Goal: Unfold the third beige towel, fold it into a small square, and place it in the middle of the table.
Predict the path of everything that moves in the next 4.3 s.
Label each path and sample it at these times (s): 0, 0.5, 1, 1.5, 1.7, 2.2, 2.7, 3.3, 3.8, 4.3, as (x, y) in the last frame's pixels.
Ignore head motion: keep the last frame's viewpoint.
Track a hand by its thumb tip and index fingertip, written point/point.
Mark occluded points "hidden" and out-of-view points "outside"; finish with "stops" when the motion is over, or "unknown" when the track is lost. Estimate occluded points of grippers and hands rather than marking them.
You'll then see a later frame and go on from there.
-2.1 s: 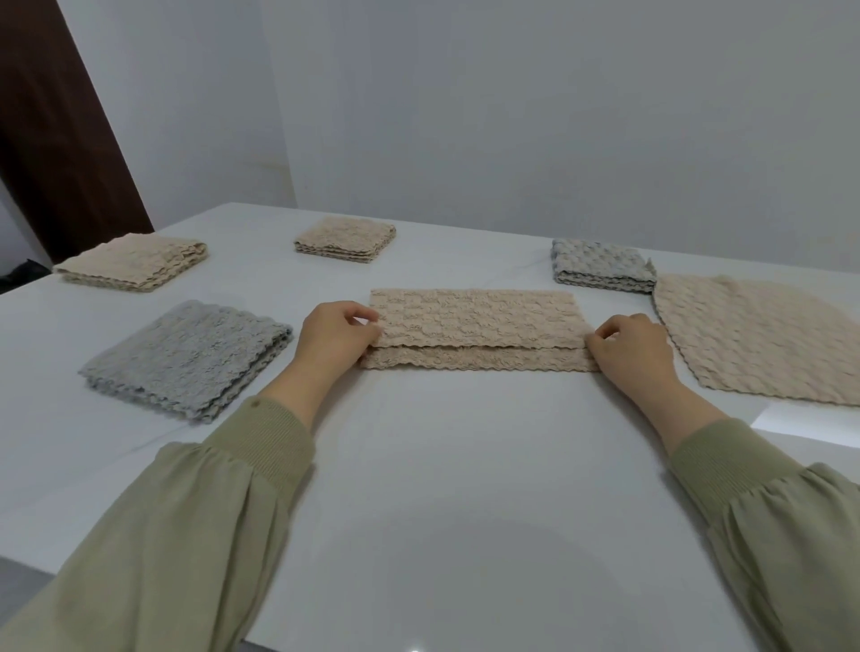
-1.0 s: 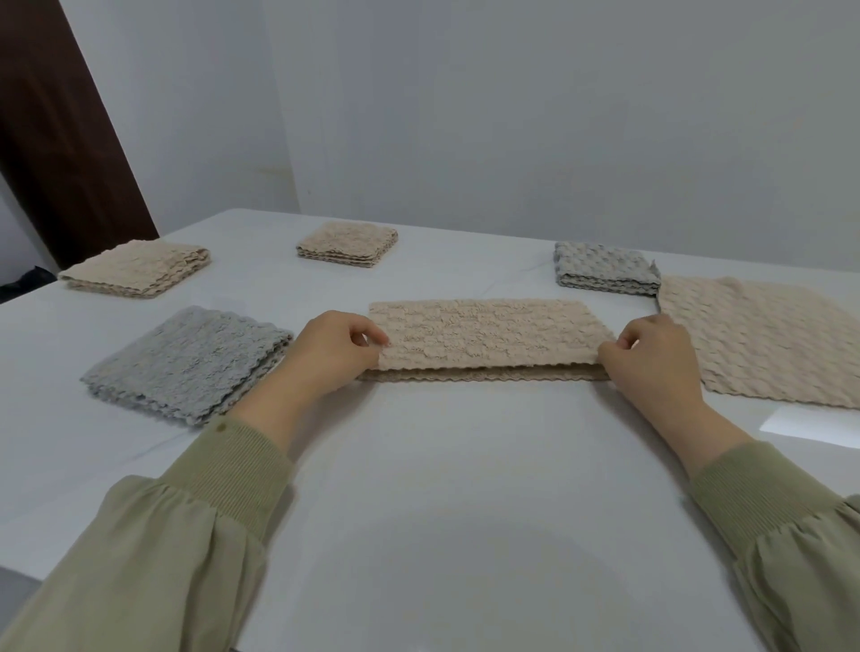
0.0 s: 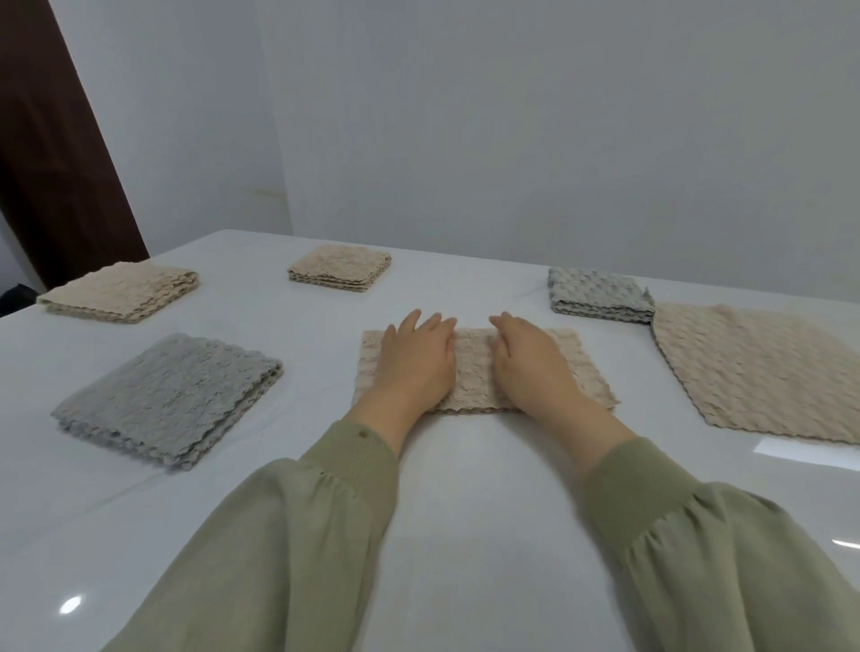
beige textured towel: (478, 368) (478, 368) (482, 369) (482, 375) (481, 373) (478, 408) (481, 413) (493, 418) (498, 427) (506, 453)
left hand: (448, 334)/(452, 313) (439, 350)/(437, 327) (424, 400)/(416, 390) (447, 424)/(464, 405) (449, 446)/(443, 450) (414, 360)/(393, 404) (449, 419)/(454, 375) (475, 415)/(474, 376) (414, 333)/(410, 339) (437, 323)/(419, 332)
right hand: (498, 330)/(492, 311) (525, 350)/(537, 329) (512, 388)/(507, 396) (542, 389)/(534, 376) (537, 393)/(529, 381) (540, 378)/(546, 412) (498, 419)/(504, 385) (504, 423)/(502, 385) (537, 348)/(527, 349) (512, 336)/(512, 325)

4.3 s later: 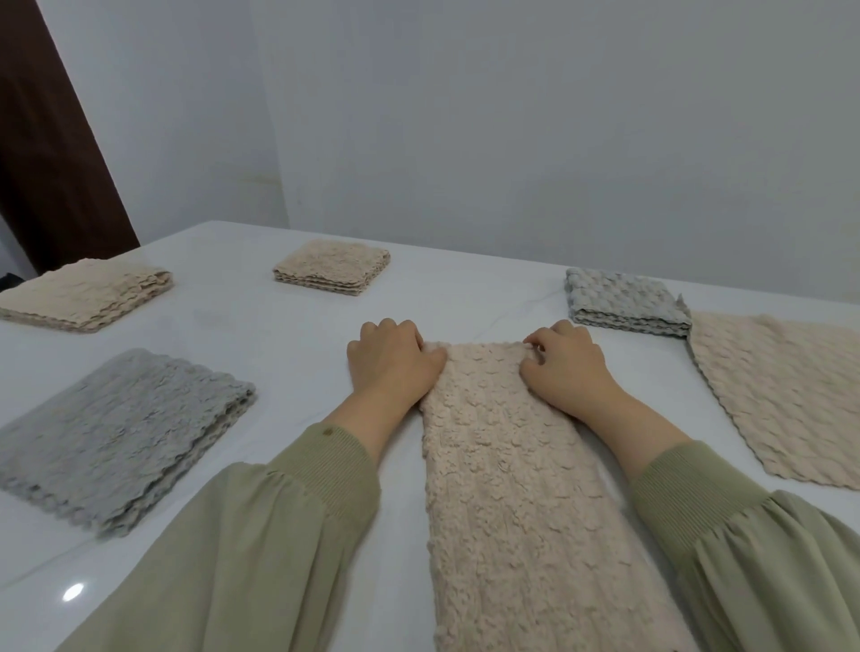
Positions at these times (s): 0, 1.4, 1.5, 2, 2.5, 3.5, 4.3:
beige textured towel: (517, 491) (509, 486) (510, 486) (511, 481) (513, 482) (506, 440) (470, 274)
left hand: (439, 337)/(419, 345) (435, 360)/(445, 352) (431, 357)/(439, 354) (434, 357)/(441, 344) (453, 352)/(454, 350) (443, 281)/(447, 287) outside
right hand: (527, 353)/(526, 339) (543, 362)/(513, 350) (541, 362)/(520, 355) (516, 346)/(516, 349) (518, 341)/(523, 357) (531, 272)/(534, 286) outside

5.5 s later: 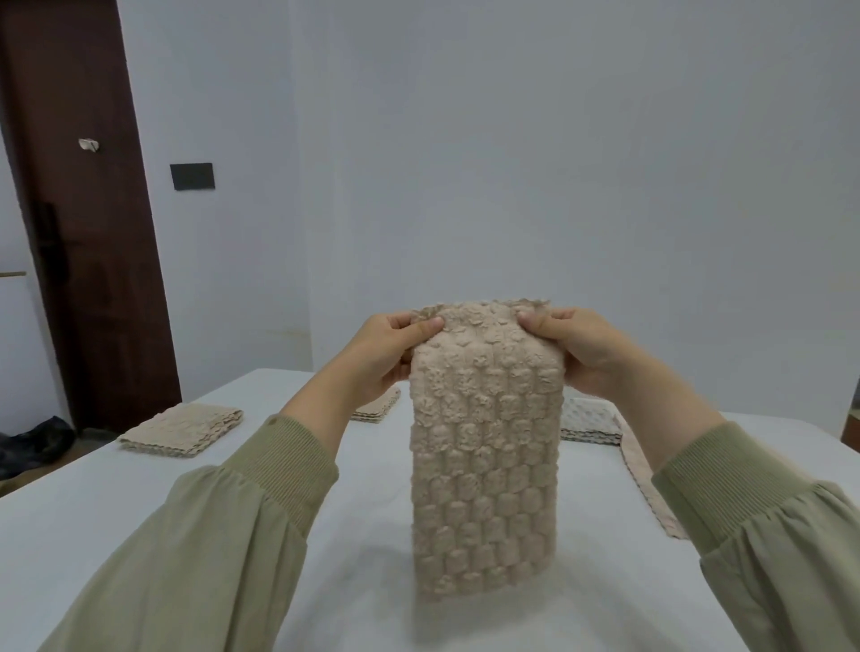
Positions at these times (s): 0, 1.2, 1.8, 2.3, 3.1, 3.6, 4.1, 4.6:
beige textured towel: (485, 441) (469, 489) (466, 496) (464, 495) (452, 500) (458, 502) (458, 502) (469, 501)
left hand: (442, 324)/(443, 339) (423, 471)/(440, 474) (421, 498)/(421, 476) (422, 510)/(425, 483) (420, 463)/(415, 445) (438, 461)/(443, 440) (439, 494)/(430, 463) (428, 461)/(419, 447)
right hand: (513, 321)/(509, 331) (515, 468)/(497, 467) (518, 507)/(502, 503) (514, 482)/(506, 477) (448, 485)/(456, 456) (472, 463)/(470, 435) (478, 483)/(480, 461) (486, 467)/(482, 452)

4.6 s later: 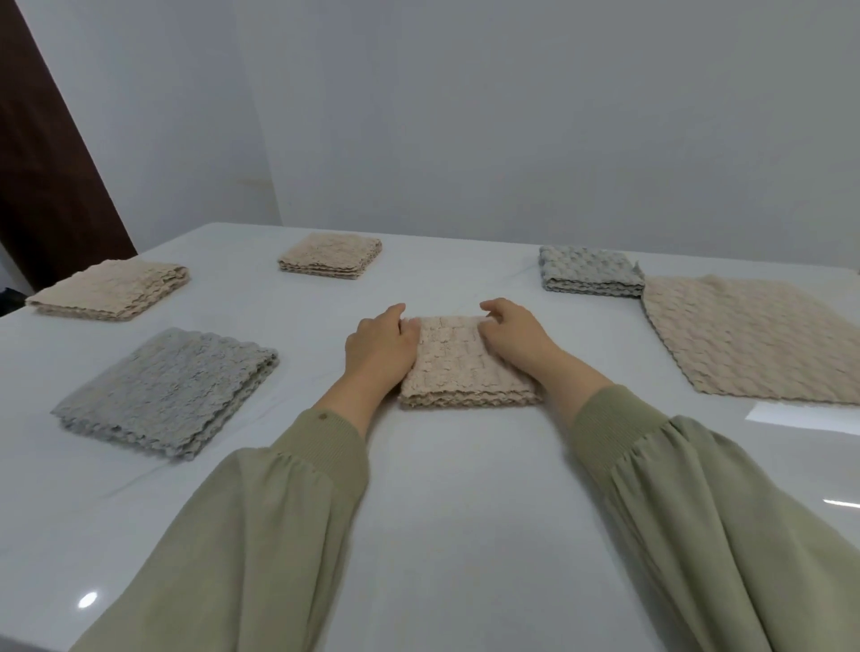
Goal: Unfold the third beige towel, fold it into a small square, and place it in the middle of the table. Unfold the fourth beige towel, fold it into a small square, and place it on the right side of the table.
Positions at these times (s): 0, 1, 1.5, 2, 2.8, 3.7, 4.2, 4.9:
beige textured towel: (464, 360) (655, 467) (638, 471) (625, 487) stops
beige textured towel: (747, 335) (747, 335) (747, 335) (747, 335) (757, 367) (470, 280) (452, 356) (473, 374)
left hand: (413, 317)/(403, 302) (630, 400)/(608, 365) (623, 411)/(608, 406) (552, 358)/(545, 343) (562, 365)/(549, 334) (378, 323)/(382, 291) (429, 375)/(419, 332) (463, 380)/(455, 333)
right hand: (484, 322)/(479, 307) (697, 424)/(703, 446) (667, 424)/(664, 435) (712, 349)/(727, 341) (700, 346)/(728, 350) (500, 247)/(507, 242) (448, 376)/(449, 343) (476, 308)/(482, 315)

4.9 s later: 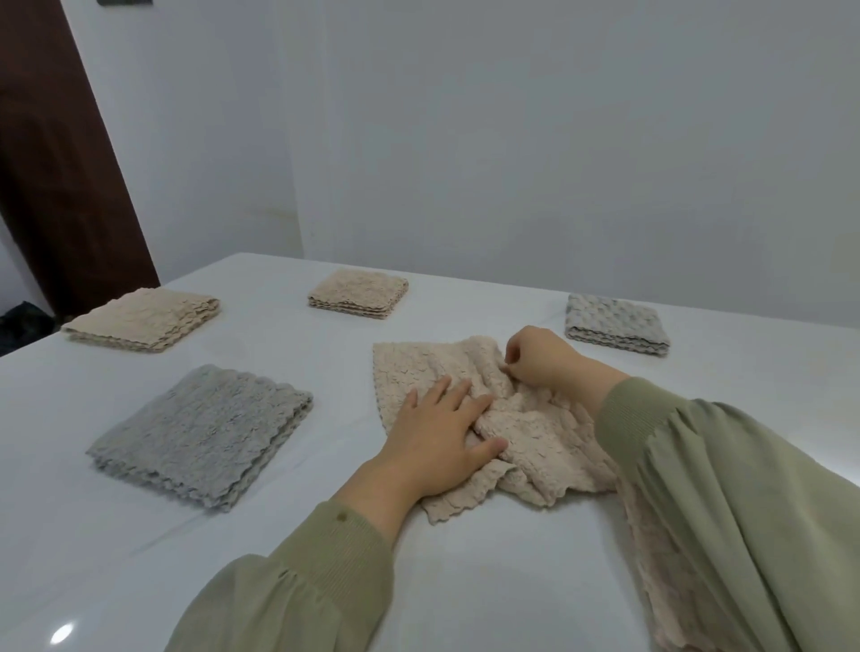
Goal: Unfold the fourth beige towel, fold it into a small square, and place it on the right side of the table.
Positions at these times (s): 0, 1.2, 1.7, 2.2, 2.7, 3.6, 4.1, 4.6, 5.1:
beige textured towel: (494, 419) (472, 418) (469, 421) (471, 428) (477, 403) (477, 387) (470, 388) (480, 389) (478, 385)
left hand: (502, 436)/(491, 385) (398, 363)/(406, 358) (374, 335)/(378, 325) (374, 340)/(383, 319) (369, 319)/(379, 313) (398, 392)/(397, 377) (368, 380)/(368, 374) (368, 373)/(384, 374) (376, 404)/(387, 401)
right hand: (509, 357)/(514, 364) (500, 392)/(512, 396) (525, 336)/(527, 331) (544, 352)/(529, 335) (548, 323)/(542, 336) (557, 376)/(551, 364) (549, 408)/(541, 372) (590, 360)/(583, 368) (584, 383)/(572, 389)

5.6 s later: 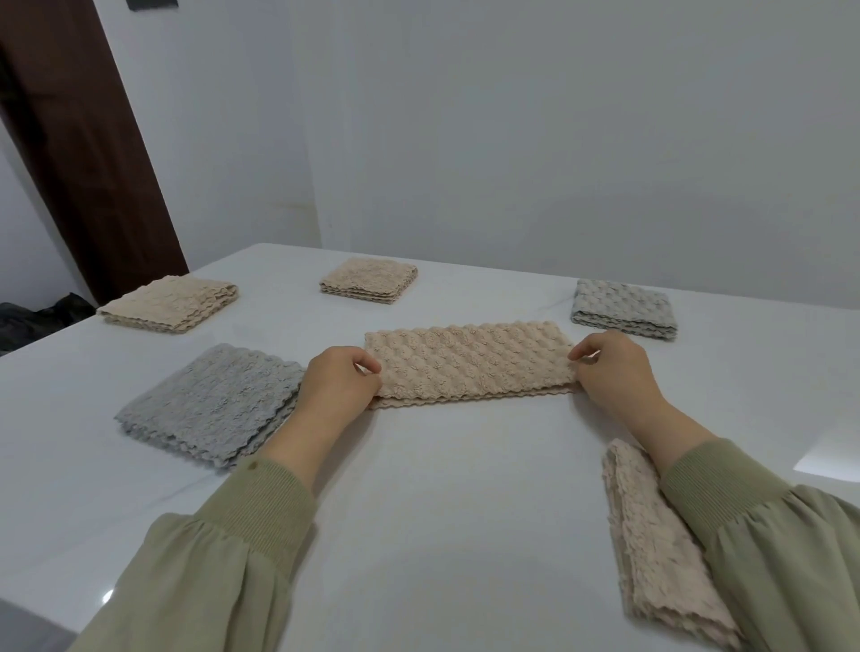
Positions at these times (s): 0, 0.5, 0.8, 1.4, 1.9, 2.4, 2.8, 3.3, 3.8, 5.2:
beige textured towel: (473, 363) (473, 363) (474, 364) (473, 365) (481, 373) (478, 376) (478, 376) (473, 375) (466, 400) (468, 411)
left hand: (376, 377)/(383, 373) (364, 389)/(382, 378) (375, 383)/(388, 374) (368, 391)/(382, 389) (414, 348)/(401, 380) (427, 366)/(420, 339) (428, 367)/(418, 339) (420, 409)/(411, 398) (432, 377)/(440, 375) (417, 361)/(418, 343)
right hand: (588, 360)/(570, 359) (591, 371)/(575, 370) (600, 360)/(582, 358) (597, 372)/(576, 371) (563, 352)/(581, 374) (448, 363)/(452, 341) (520, 352)/(532, 333) (521, 398)/(523, 405) (512, 374)/(511, 374) (500, 381)/(498, 357)

